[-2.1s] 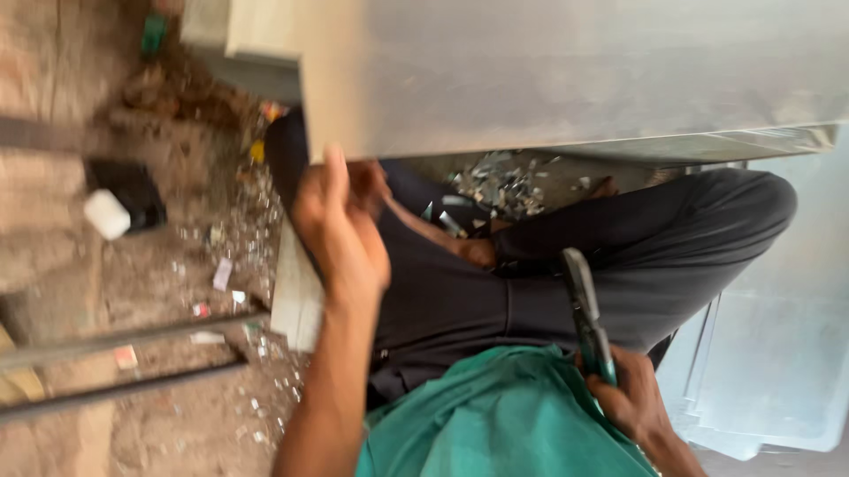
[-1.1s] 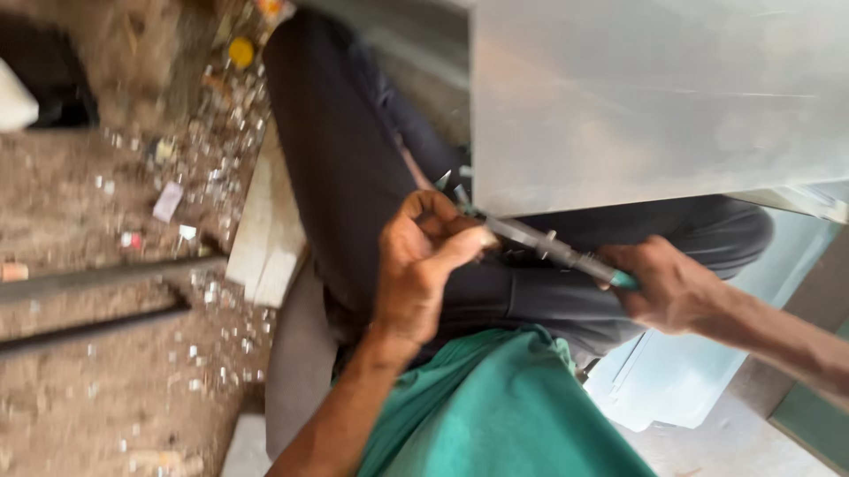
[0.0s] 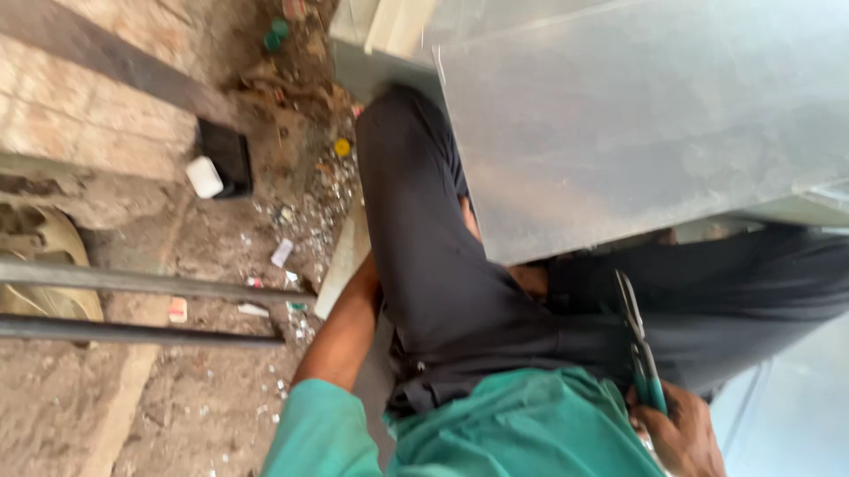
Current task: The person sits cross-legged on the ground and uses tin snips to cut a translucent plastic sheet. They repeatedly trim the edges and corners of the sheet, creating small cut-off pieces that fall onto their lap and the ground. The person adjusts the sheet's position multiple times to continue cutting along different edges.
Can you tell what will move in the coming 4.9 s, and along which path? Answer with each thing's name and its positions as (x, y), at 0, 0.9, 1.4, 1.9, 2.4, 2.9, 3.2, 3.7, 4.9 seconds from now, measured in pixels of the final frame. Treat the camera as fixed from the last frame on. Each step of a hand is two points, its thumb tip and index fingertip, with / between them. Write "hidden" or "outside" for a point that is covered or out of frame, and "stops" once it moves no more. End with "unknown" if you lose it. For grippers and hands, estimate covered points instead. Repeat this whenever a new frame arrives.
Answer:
tin snips with green handles: (642, 347) (635, 347) (681, 358) (664, 315) (668, 316) (692, 366) (700, 354) (647, 381) (630, 342)
shiny rectangular sheet: (650, 113) (708, 86) (722, 91) (691, 139) (694, 150) (693, 164) (745, 185) (665, 148) (602, 190)
left hand: (345, 160)/(353, 159) (465, 122)/(483, 143) (641, 209)/(641, 210) (604, 227)/(612, 217) (595, 160)/(573, 205) (707, 252)/(707, 256) (733, 266)/(727, 261) (639, 220)/(634, 229) (596, 261)/(567, 261)
right hand: (639, 408)/(632, 402) (646, 407)/(636, 406) (652, 418)/(643, 414) (691, 399)/(658, 364) (705, 367)/(691, 365) (680, 436)/(654, 390) (675, 417)/(658, 385) (656, 446)/(649, 450) (656, 402)/(639, 382)

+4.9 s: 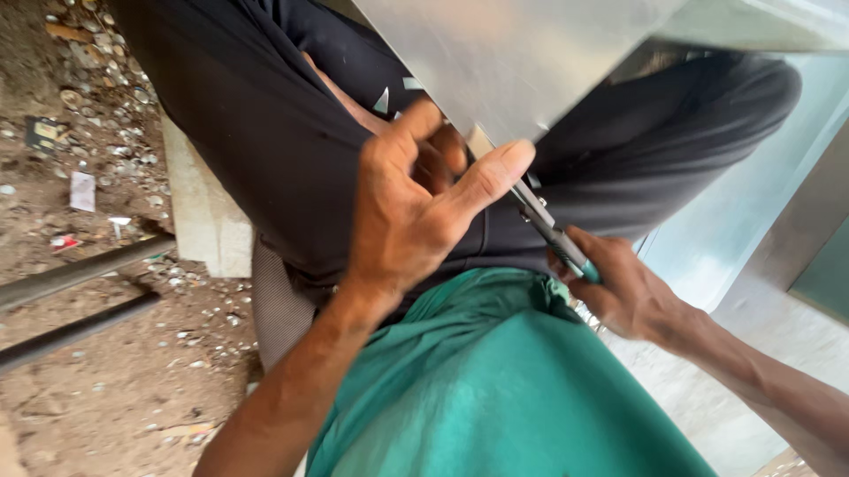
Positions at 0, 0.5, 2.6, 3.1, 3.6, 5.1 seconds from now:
tin snips with green handles: (547, 228) (599, 210) (531, 211) (529, 213) (526, 215) (465, 212)
shiny rectangular sheet: (511, 46) outside hidden hidden hidden hidden
left hand: (507, 163)/(465, 165) (618, 123)/(614, 119) unknown
right hand: (579, 291)/(559, 270) (571, 305)/(551, 241) (536, 275)/(541, 266) unknown

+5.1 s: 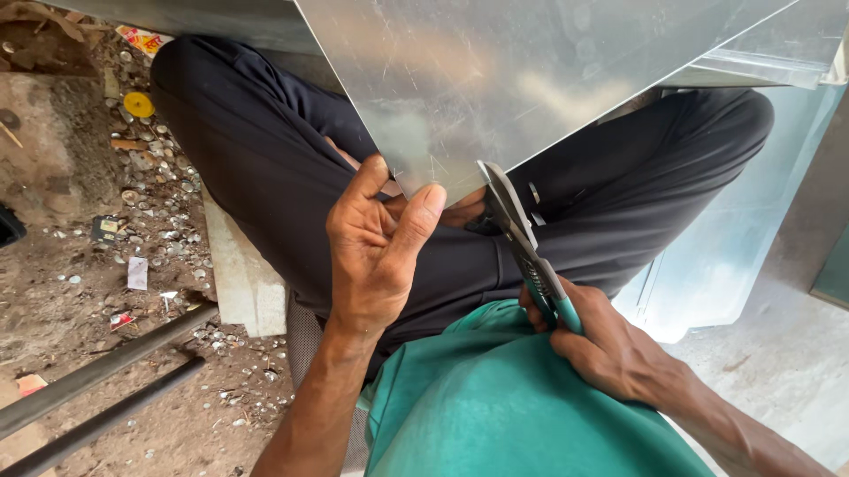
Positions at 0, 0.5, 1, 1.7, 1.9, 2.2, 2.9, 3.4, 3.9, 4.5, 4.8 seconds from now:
tin snips with green handles: (528, 252) (524, 253) (604, 232) (582, 236) (591, 229) (577, 220) (569, 242) (508, 217) (538, 231) (537, 229) (542, 239)
shiny rectangular sheet: (517, 66) (519, 73) (481, 19) (475, 37) (479, 23) (472, 13) (472, 37) (498, 43) (472, 59) (485, 64) (456, 57)
left hand: (436, 195)/(434, 175) (382, 115)/(388, 178) (573, 149)/(587, 148) (580, 162)/(577, 148) (582, 168)/(580, 154) (582, 168)/(580, 157) (459, 161)/(442, 152) (412, 191)/(363, 130) (440, 187)/(421, 141) (507, 173)/(490, 143) (483, 180)/(465, 141)
right hand: (563, 346)/(535, 313) (564, 334)/(543, 313) (602, 329)/(564, 275) (580, 305)/(557, 280) (584, 291)/(567, 274) (571, 286)/(555, 269) (600, 314)/(565, 288) (568, 308)/(510, 265) (584, 313)/(542, 282) (550, 298)/(537, 289) (571, 308)/(567, 303)

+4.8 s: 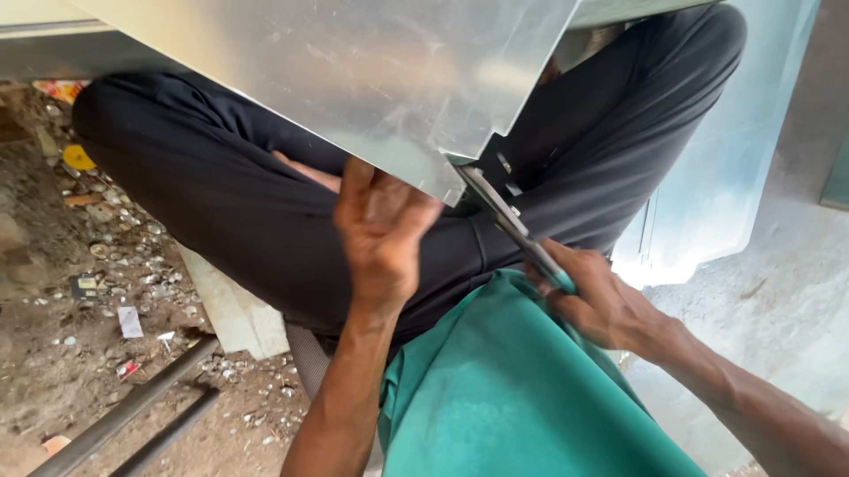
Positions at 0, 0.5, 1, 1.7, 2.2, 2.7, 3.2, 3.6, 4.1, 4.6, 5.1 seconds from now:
tin snips with green handles: (515, 228) (531, 233) (550, 228) (549, 216) (542, 216) (556, 220) (477, 256) (502, 245) (545, 251) (547, 235) (525, 263)
shiny rectangular sheet: (371, 66) outside outside (343, 12) (352, 34) (368, 58) (499, 79) (508, 68) outside (535, 2) (479, 4)
left hand: (428, 190)/(400, 154) (397, 170)/(391, 152) (345, 293)/(333, 219) (524, 160)/(523, 146) (530, 145)/(524, 128) (414, 193)/(404, 165) (388, 235)/(362, 214) (368, 202)/(362, 198) (582, 204)/(554, 159) (395, 240)/(364, 201) (289, 236)/(275, 212)
right hand: (552, 294)/(548, 289) (548, 294)/(540, 291) (558, 291)/(551, 289) (564, 305)/(536, 271) (558, 305)/(532, 276) (564, 296)/(543, 284) (545, 339)/(497, 296) (560, 289)/(544, 284) (555, 305)/(548, 297) (563, 291)/(548, 291) (563, 305)/(545, 292)

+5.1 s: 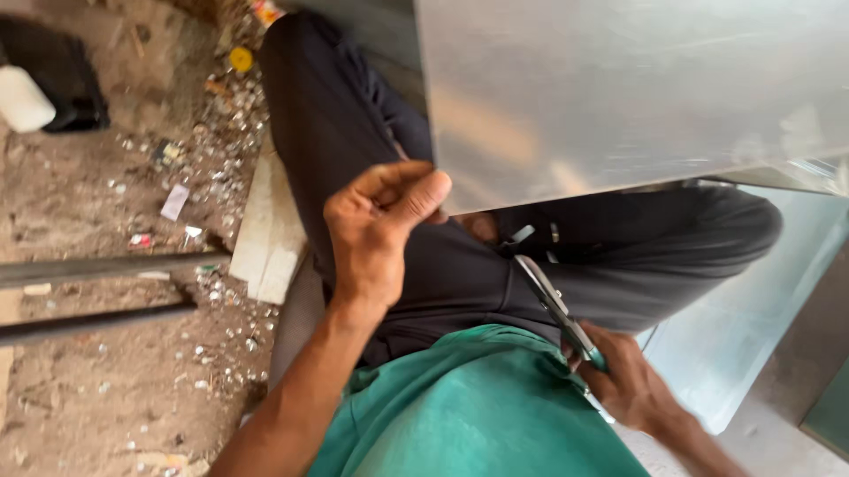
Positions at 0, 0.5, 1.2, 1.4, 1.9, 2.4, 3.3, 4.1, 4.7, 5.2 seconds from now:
tin snips with green handles: (560, 313) (537, 246) (564, 300) (552, 298) (558, 286) (580, 286) (570, 287) (620, 275) (568, 297) (562, 275)
shiny rectangular sheet: (630, 86) (601, 79) (600, 101) (579, 111) (491, 37) (631, 132) (589, 131) (529, 113) (553, 135) (562, 147)
left hand: (442, 175)/(434, 157) (425, 202)/(386, 202) (398, 204)/(395, 190) (406, 182)/(397, 187) (438, 82)/(437, 127) (539, 175)/(545, 167) (542, 101)/(523, 155) (659, 189)/(657, 180) (524, 201)/(510, 160) (529, 207)/(514, 149)
right hand: (582, 360)/(568, 346) (608, 300)/(564, 274) (590, 363)/(580, 359) (568, 356)/(562, 355) (567, 342)/(567, 353) (595, 361)/(565, 327) (604, 349)/(576, 319) (604, 337)/(588, 322) (583, 368)/(555, 323) (584, 352)/(555, 312)

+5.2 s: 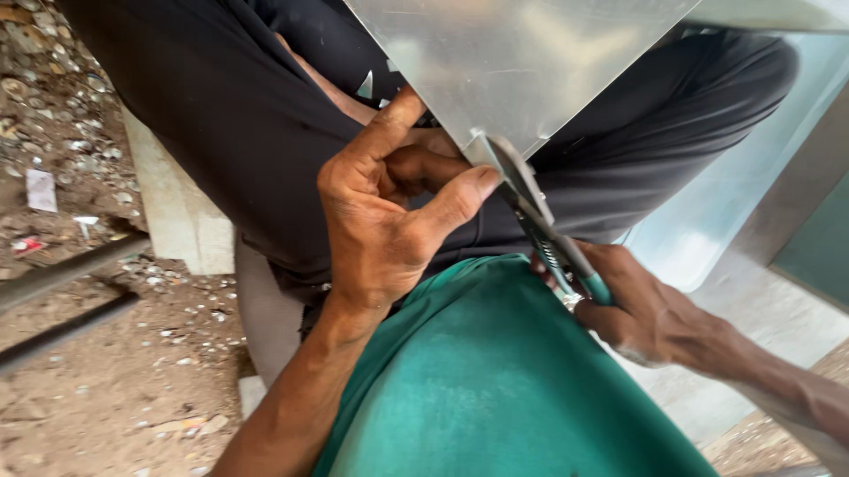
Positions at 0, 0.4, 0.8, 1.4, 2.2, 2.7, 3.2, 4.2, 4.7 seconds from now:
tin snips with green handles: (541, 223) (537, 211) (539, 233) (591, 207) (558, 219) (553, 202) (555, 210) (502, 205) (487, 189)
shiny rectangular sheet: (517, 53) (495, 44) (460, 8) outside outside outside hidden hidden hidden
small rectangular offcut: hidden (478, 163) (404, 28) (431, 234) stops
left hand: (483, 173)/(444, 87) (477, 166)/(475, 118) (446, 59)/(472, 82) (658, 120)/(642, 100) (631, 127)/(607, 108) (492, 117)/(474, 81) unknown
right hand: (580, 315)/(539, 266) (582, 278)/(569, 276) (569, 311)/(542, 273) (563, 298)/(546, 238) (564, 270)/(550, 264) (558, 274)/(544, 266) (560, 274)/(549, 264) (530, 300)/(497, 269) (520, 292)/(496, 270)

